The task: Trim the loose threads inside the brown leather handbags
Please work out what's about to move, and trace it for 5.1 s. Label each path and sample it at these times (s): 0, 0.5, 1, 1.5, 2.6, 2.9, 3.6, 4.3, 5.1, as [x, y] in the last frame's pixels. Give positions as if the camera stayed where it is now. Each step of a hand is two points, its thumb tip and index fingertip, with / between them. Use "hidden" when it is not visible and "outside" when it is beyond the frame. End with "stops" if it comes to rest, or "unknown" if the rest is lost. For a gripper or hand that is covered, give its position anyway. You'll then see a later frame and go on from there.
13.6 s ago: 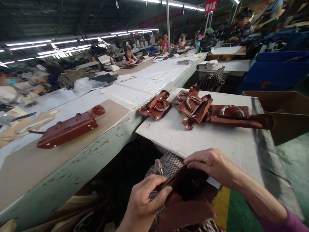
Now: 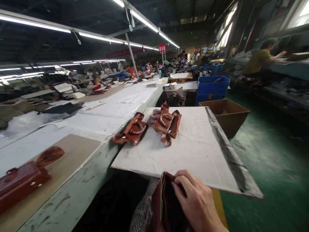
brown leather handbag: [170, 206] [173, 203] [169, 225] outside outside outside outside [160, 221] [155, 225]
right hand: [177, 180]/[175, 186] [178, 178]/[178, 183] [174, 185]/[173, 189] [173, 195]/[176, 200] [157, 197]/[155, 202] [151, 201]/[154, 204] [148, 199]/[153, 203] [155, 195]/[153, 196] [152, 194]/[160, 190]

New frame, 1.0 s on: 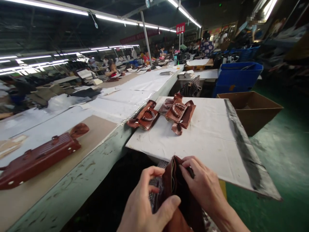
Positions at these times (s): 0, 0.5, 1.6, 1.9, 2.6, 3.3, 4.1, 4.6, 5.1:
brown leather handbag: [178, 197] [170, 202] [170, 202] [168, 208] [168, 203] [169, 193] [165, 195] [168, 185] [170, 189]
left hand: [170, 196]/[162, 174] [158, 202]/[161, 193] [158, 201]/[161, 189] [158, 215]/[160, 195] [154, 186]/[158, 186] [153, 187]/[157, 195] [163, 179]/[163, 171] [164, 161]/[167, 164] [159, 170]/[163, 174]
right hand: [184, 167]/[182, 171] [182, 175]/[185, 180] [167, 174]/[165, 177] [161, 176]/[165, 178] [159, 174]/[163, 177] [166, 172]/[163, 172] [163, 170]/[171, 168] [175, 197]/[178, 168] [178, 175]/[174, 167]

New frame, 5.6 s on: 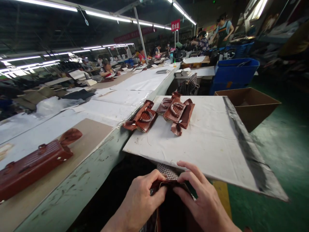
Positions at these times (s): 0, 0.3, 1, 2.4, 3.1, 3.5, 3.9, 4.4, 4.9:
brown leather handbag: [174, 208] [173, 211] [176, 221] [178, 217] [185, 211] [184, 206] [194, 220] outside [200, 227]
left hand: [166, 186]/[171, 189] [169, 190]/[173, 191] [170, 198]/[176, 197] [174, 183]/[176, 188] [169, 175]/[165, 184] [167, 178]/[165, 176] [175, 187]/[175, 191] [186, 193]/[192, 200] [181, 187]/[184, 195]
right hand: [180, 187]/[178, 184] [180, 187]/[181, 190] [178, 201]/[176, 207] [184, 201]/[180, 176] [206, 219]/[181, 188] [199, 204]/[182, 186] outside/[189, 198] outside/[201, 228] [214, 220]/[202, 222]

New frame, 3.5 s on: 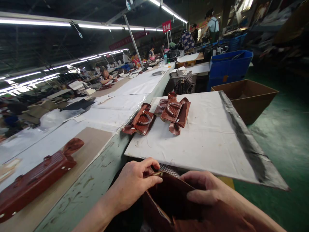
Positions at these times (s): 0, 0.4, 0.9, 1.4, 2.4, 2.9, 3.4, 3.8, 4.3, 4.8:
brown leather handbag: [176, 203] [183, 215] [198, 231] [191, 221] [190, 223] [182, 228] [175, 224] [175, 224] [178, 221] [175, 220]
left hand: [160, 178]/[159, 176] [167, 186]/[167, 190] [177, 190]/[182, 197] [173, 185]/[176, 193] [175, 191]/[173, 205] [174, 195]/[161, 195] [164, 203]/[160, 202] [165, 198]/[164, 204] [165, 196]/[163, 203] [165, 196]/[163, 201]
right hand: [190, 200]/[176, 185] outside/[180, 195] [209, 231]/[194, 222] [205, 214]/[196, 217] unknown

